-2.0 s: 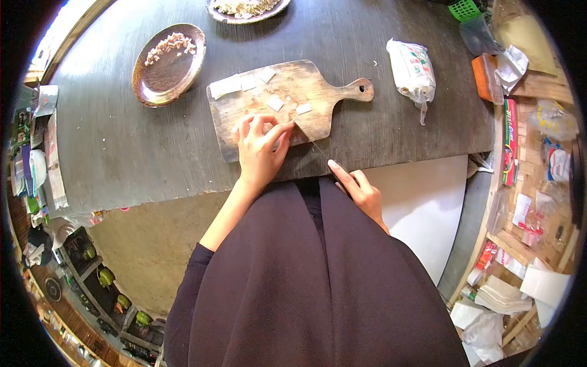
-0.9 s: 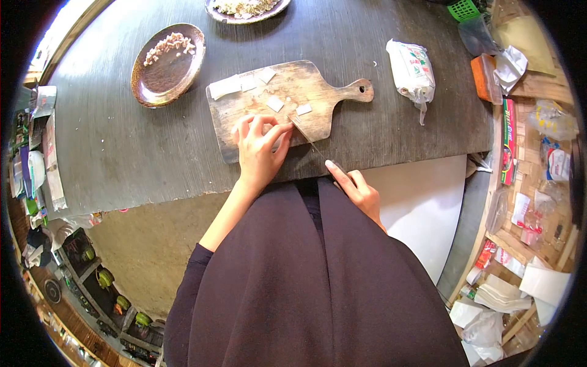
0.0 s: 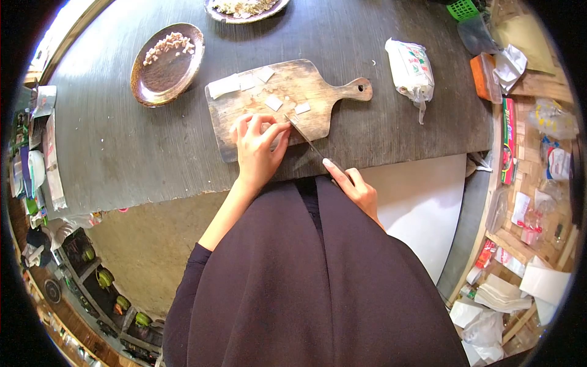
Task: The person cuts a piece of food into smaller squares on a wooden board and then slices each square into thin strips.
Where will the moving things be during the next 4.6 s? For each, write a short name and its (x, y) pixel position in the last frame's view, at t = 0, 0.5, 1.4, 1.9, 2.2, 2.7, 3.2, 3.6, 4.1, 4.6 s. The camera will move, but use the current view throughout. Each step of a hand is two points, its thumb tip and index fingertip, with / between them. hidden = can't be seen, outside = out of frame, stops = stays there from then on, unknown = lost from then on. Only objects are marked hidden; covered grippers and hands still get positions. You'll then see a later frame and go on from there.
right hand: (333, 181)/(324, 161) (335, 184)/(326, 164) (339, 191)/(332, 168) (339, 193)/(332, 167) (336, 183)/(326, 161) stops

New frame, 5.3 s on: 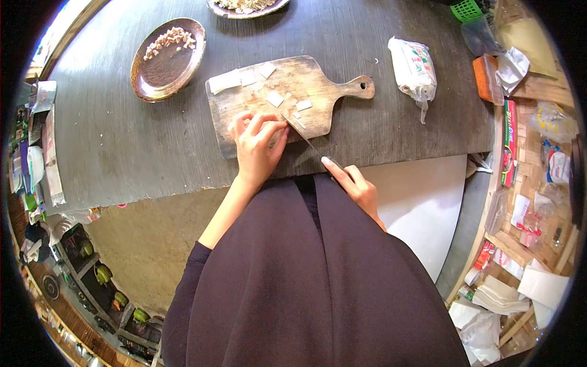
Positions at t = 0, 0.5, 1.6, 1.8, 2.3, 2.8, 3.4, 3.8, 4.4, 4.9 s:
right hand: (333, 180)/(324, 159) (332, 182)/(324, 161) (331, 179)/(320, 156) (335, 184)/(325, 162) (334, 186)/(322, 163) (335, 190)/(324, 167) (331, 191)/(324, 169) stops

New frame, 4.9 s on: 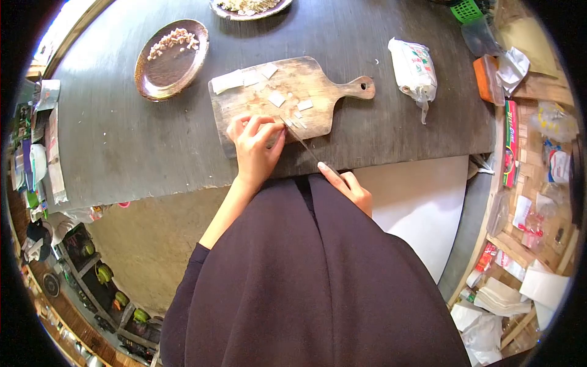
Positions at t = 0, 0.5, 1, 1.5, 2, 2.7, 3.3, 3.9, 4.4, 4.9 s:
black-handled kitchen knife: (309, 150) (306, 148) (307, 149) (309, 154) (307, 151) (306, 149) (305, 149) (347, 140) (352, 139) (309, 154)
white square food slice: (305, 105) (305, 105) (305, 105) (305, 105) (305, 105) (305, 105) (305, 105) (305, 105) (283, 103) (258, 101)
left hand: (281, 133)/(280, 128) (281, 133)/(280, 128) (280, 133)/(280, 128) (280, 134)/(279, 129) (280, 134)/(279, 129) (280, 134)/(279, 130) (280, 134)/(279, 130) (293, 120)/(294, 114) (303, 110)/(303, 105) (254, 108)/(251, 106)
right hand: (331, 188)/(320, 164) (326, 188)/(317, 162) (326, 188)/(316, 163) (327, 192)/(318, 168) (325, 190)/(315, 167) (326, 191)/(320, 174) (323, 188)/(314, 164) (352, 175)/(356, 151) (356, 176)/(360, 152) (335, 187)/(326, 164)

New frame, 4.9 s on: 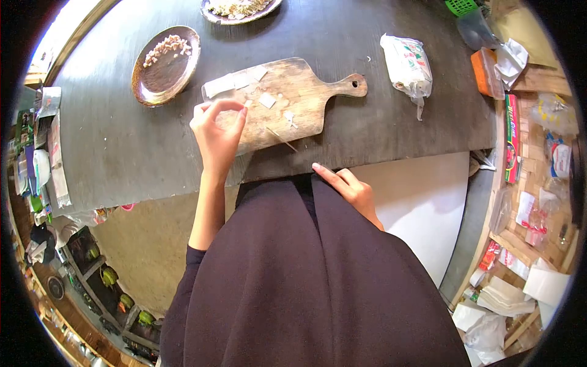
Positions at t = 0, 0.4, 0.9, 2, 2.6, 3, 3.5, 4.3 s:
black-handled kitchen knife: (300, 154) (318, 141) (315, 144) (315, 147) (307, 149) (302, 145) (301, 145) (307, 150)
white square food slice: (248, 104) (270, 132) (278, 125) stops
left hand: (244, 110)/(241, 108) (267, 133)/(264, 131) (274, 133)/(275, 124) stops
right hand: (328, 187)/(317, 163) (333, 173)/(328, 151) (331, 175)/(325, 153) (329, 178)/(324, 158) (324, 181)/(317, 162) (321, 181)/(312, 159) (323, 182)/(312, 158) (326, 183)/(318, 164)

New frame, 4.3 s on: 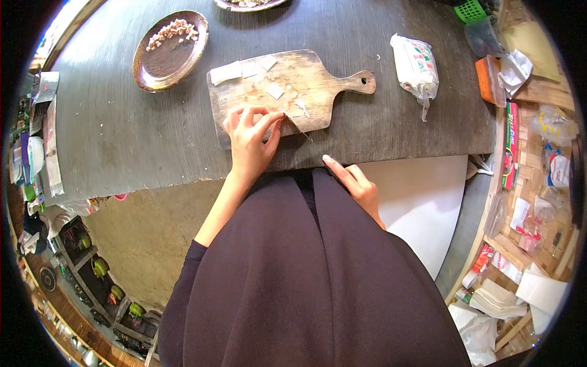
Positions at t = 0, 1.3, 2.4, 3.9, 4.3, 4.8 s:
black-handled kitchen knife: (314, 144) (307, 143) (305, 141) (299, 136) (303, 141) (299, 136)
right hand: (331, 178)/(325, 158) (324, 182)/(315, 158) (324, 179)/(314, 154) (318, 175)/(309, 148) (319, 182)/(310, 156) (316, 178)/(307, 150)

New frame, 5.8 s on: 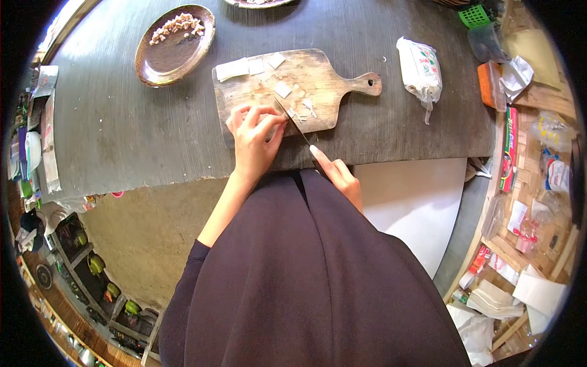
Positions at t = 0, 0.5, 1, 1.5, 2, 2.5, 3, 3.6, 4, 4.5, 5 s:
black-handled kitchen knife: (304, 135) (302, 136) (299, 133) (297, 131) (296, 132) (293, 131) (295, 132) (292, 130) (290, 128) stops
right hand: (314, 175)/(310, 150) (313, 175)/(311, 148) (310, 173)/(308, 143) (308, 168)/(306, 139) (309, 168)/(307, 140) (305, 167)/(303, 140) (306, 169)/(302, 141) (301, 166)/(300, 139) (303, 169)/(301, 138) (300, 165)/(298, 133) (298, 163)/(297, 134)

